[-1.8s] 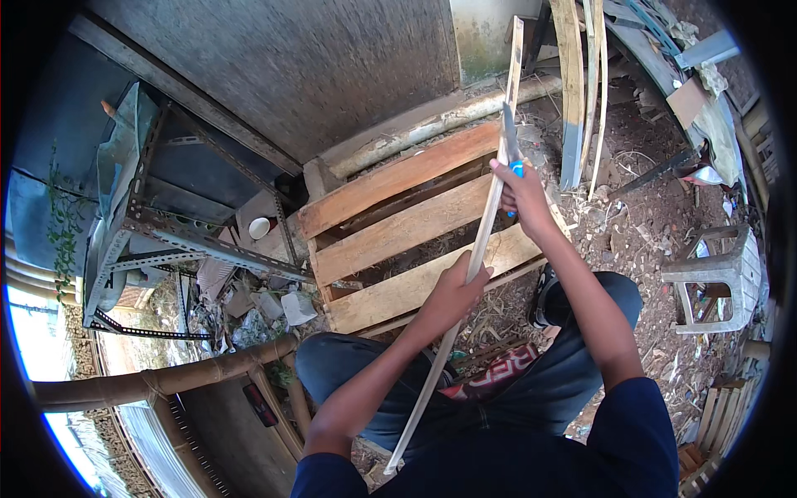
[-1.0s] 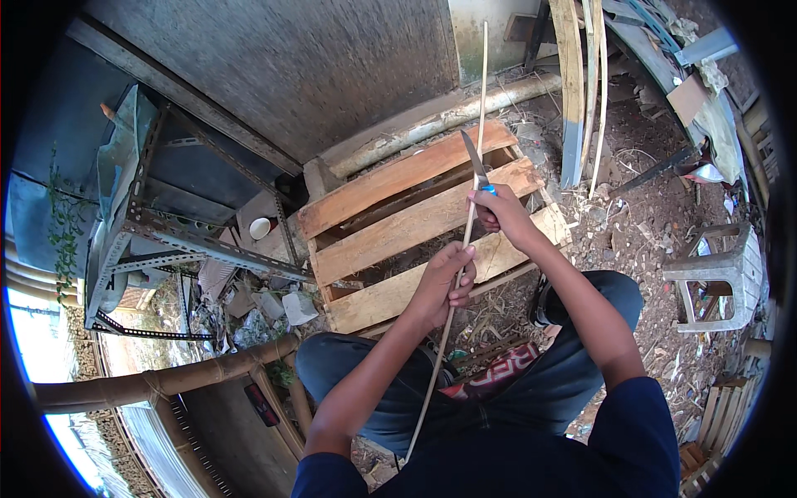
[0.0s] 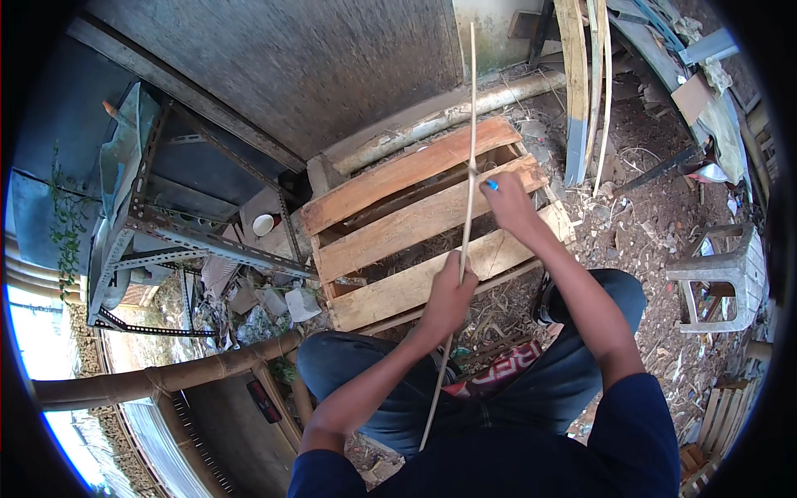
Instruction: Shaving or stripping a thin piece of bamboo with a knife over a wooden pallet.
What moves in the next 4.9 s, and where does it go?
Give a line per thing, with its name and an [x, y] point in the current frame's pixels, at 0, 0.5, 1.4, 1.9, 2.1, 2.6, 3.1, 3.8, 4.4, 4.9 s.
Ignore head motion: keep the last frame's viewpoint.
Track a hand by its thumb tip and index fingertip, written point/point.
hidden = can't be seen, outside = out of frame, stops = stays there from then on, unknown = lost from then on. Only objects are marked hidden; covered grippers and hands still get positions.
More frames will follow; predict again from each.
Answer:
knife with blue handle: [484, 181] [486, 183] [467, 215] [493, 176] [471, 198] [506, 164] [485, 189] [473, 205] stops
left hand: [466, 267]/[463, 266] [471, 265]/[458, 264] [469, 267]/[454, 268] [465, 250]/[468, 260] [448, 235]/[462, 254] [472, 250]/[479, 280] [466, 246]/[471, 272] unknown
right hand: [473, 198]/[486, 209] [484, 196]/[497, 203] [476, 210]/[488, 215] [498, 177]/[506, 184] [473, 209]/[482, 211] [498, 177]/[507, 193] [481, 199]/[493, 208] [469, 216]/[483, 225] stops

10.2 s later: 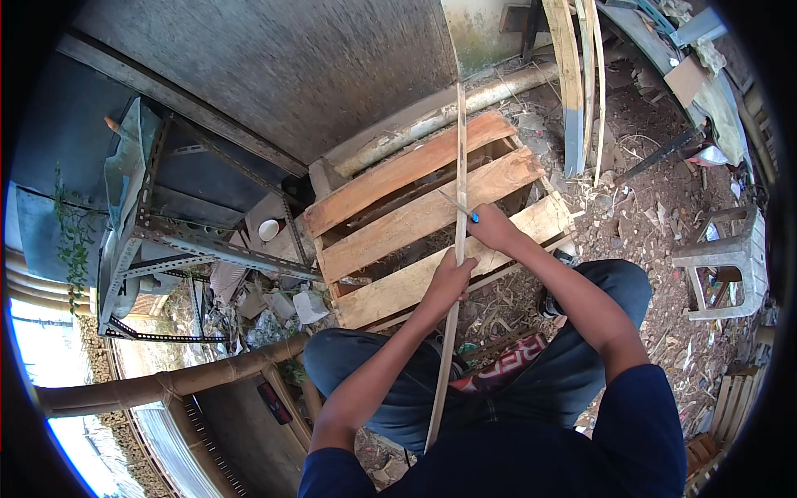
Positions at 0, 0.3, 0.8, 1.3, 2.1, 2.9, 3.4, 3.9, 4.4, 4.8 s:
knife with blue handle: [467, 212] [465, 213] [472, 195] [470, 198] [468, 200] [470, 204] [469, 206] [469, 205] [469, 205] [487, 178]
right hand: [467, 225]/[477, 228] [468, 226]/[475, 227] [477, 206]/[484, 210] [477, 208]/[483, 211] [471, 214]/[480, 216] [472, 217]/[479, 219] [474, 219]/[479, 221] [473, 221]/[480, 221] [472, 220]/[479, 221] [486, 192]/[493, 196]

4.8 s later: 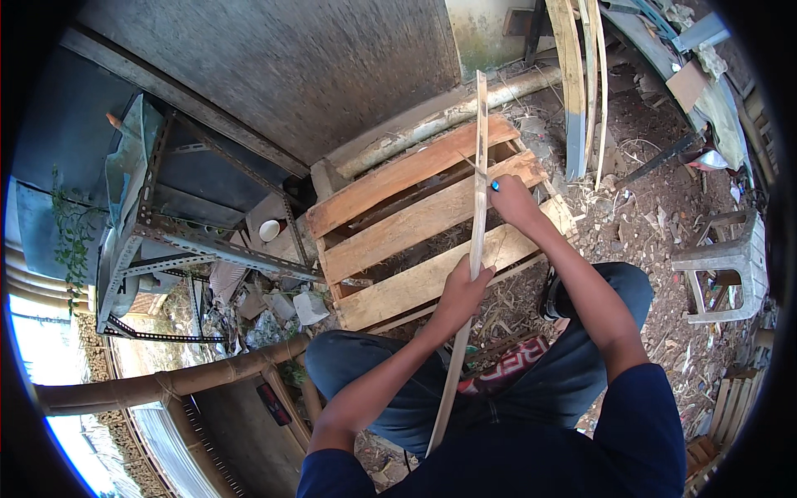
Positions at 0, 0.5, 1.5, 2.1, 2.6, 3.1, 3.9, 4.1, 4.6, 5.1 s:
long thin bamboo strip: [477, 250] [471, 247] [458, 244] [465, 243] [462, 245] [464, 247] [459, 247] [466, 244] [464, 241] [456, 236]
knife with blue handle: [489, 181] [490, 179] [472, 205] [482, 191] [469, 219] [470, 221] [458, 226] [480, 191] [489, 184] [473, 207]
left hand: [490, 267]/[479, 272] [486, 265]/[473, 272] [479, 260]/[461, 266] [484, 262]/[467, 267] [481, 259]/[465, 265] [483, 260]/[468, 265] [479, 259]/[467, 262] [482, 263]/[466, 265] [480, 263]/[462, 264] [473, 260]/[456, 259]
right hand: [489, 195]/[495, 199] [489, 193]/[498, 198] [474, 213]/[486, 218] [480, 207]/[492, 214] [472, 231]/[480, 233] [471, 233]/[482, 234] [468, 234]/[479, 235] [480, 208]/[489, 212] [486, 196]/[496, 205] [476, 216]/[483, 224]

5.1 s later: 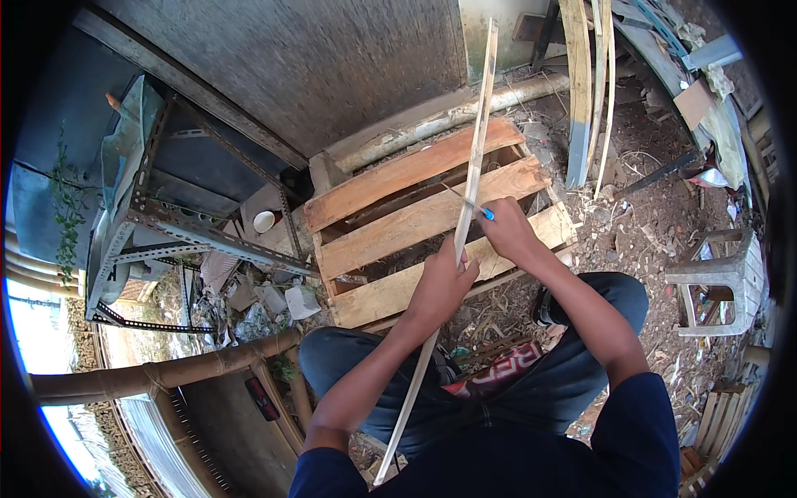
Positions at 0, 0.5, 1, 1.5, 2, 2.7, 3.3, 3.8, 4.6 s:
long thin bamboo strip: [461, 237] [458, 244] [463, 245] [477, 249] [484, 252] [466, 247] [458, 245] [466, 246] [472, 253]
knife with blue handle: [478, 208] [463, 236] [479, 214] [518, 162] [524, 157] [479, 221] [472, 233] [480, 222] [494, 201]
left hand: [477, 262]/[459, 260] [474, 262]/[459, 257] [478, 267]/[465, 263] [482, 273]/[470, 269] [485, 278]/[472, 273] [482, 274]/[470, 268] [476, 267]/[462, 262] [477, 270]/[465, 266] [486, 277]/[471, 271]
right hand: [481, 218]/[488, 225] [474, 229]/[483, 234] [485, 210]/[494, 217] [510, 180]/[515, 190] [515, 172]/[521, 184] [482, 225]/[493, 231] [479, 227]/[489, 234] [477, 229]/[487, 232] [488, 212]/[498, 220]

